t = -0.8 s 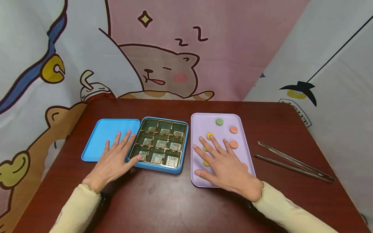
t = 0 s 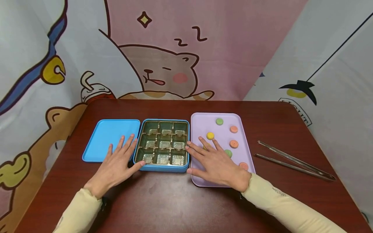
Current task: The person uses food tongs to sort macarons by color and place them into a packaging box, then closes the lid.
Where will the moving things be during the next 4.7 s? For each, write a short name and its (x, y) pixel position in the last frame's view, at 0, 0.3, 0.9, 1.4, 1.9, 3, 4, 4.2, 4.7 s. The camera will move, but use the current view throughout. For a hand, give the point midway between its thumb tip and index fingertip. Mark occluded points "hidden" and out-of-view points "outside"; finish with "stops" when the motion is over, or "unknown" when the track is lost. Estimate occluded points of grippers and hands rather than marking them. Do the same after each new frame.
metal food tongs: (296, 163) (296, 163) (296, 163) (296, 163) (296, 163) (295, 159) (288, 152) (284, 153) (268, 156)
left hand: (144, 150) (146, 146) (151, 142) unknown
right hand: (190, 159) (196, 156) (241, 147) (264, 149) (284, 152) (290, 160) (287, 154) (281, 154) (265, 158)

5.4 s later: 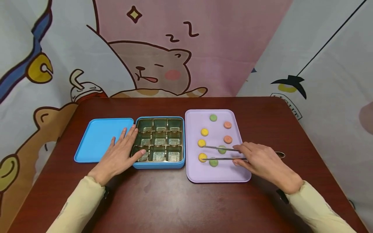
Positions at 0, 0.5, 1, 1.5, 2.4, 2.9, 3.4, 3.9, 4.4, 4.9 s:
metal food tongs: (240, 154) (240, 153) (240, 152) (238, 150) (237, 149) (238, 148) (221, 146) (193, 147) (178, 148) (175, 148)
yellow macaron: (203, 157) (203, 157) (203, 157) (203, 157) (202, 153) (201, 149) (183, 146) (156, 150) (142, 152) (142, 154)
right hand: (240, 157) (239, 157) (240, 156) (238, 153) (236, 152) (236, 151) (220, 149) (193, 149) (178, 149) (175, 150)

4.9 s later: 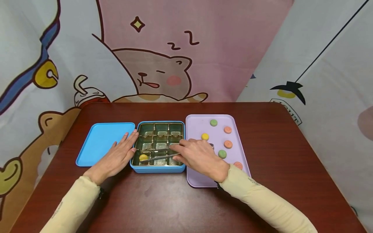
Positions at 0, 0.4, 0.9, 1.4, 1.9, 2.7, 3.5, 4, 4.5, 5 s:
metal food tongs: (176, 151) (182, 149) (208, 145) (227, 146) (236, 151) (240, 154) stops
right hand: (176, 153) (183, 149) (208, 146) (226, 149) (237, 154) (241, 156) stops

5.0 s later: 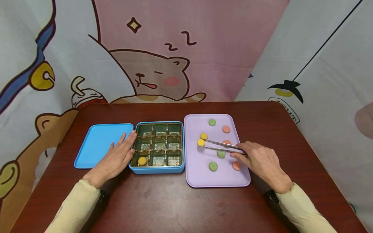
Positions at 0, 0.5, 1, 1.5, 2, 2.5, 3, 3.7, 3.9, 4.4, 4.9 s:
metal food tongs: (239, 150) (238, 149) (230, 148) (216, 146) (201, 143) (187, 139) (181, 138) (181, 138) (186, 136) (214, 132) (230, 135)
yellow macaron: (201, 142) (198, 140) (190, 141) (177, 142) (161, 143) (149, 141) (145, 141) (144, 149) stops
right hand: (240, 155) (238, 153) (229, 150) (218, 150) (203, 146) (189, 142) (182, 140) (182, 138) (187, 137) (213, 134) (230, 137)

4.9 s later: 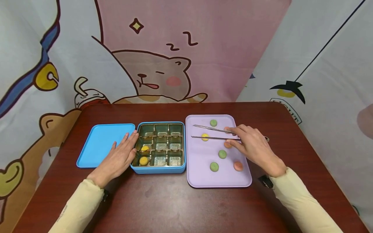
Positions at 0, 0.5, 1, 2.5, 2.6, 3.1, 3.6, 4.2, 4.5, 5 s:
metal food tongs: (231, 135) (238, 137) (239, 139) (238, 141) (238, 141) (237, 140) (234, 140) (225, 136) (217, 132) (197, 130)
yellow macaron: (205, 137) (205, 137) (205, 137) (205, 138) (205, 138) (203, 138) (198, 136) (189, 131) (179, 129) (161, 130)
right hand: (231, 137) (240, 141) (241, 141) (239, 143) (239, 143) (238, 143) (234, 142) (226, 138) (216, 134) (198, 133)

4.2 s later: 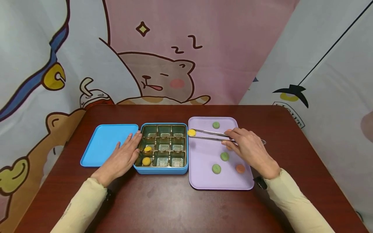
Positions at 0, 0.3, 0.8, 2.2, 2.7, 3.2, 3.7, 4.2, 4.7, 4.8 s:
metal food tongs: (228, 138) (219, 134) (200, 132) (181, 128) (182, 128) (201, 123) (222, 128) (239, 141) (254, 154) (257, 156)
yellow macaron: (192, 133) (182, 130) (165, 131) (151, 131) (152, 135) stops
right hand: (228, 140) (219, 136) (201, 134) (182, 130) (182, 130) (200, 125) (223, 130) (241, 144) (256, 157) (259, 160)

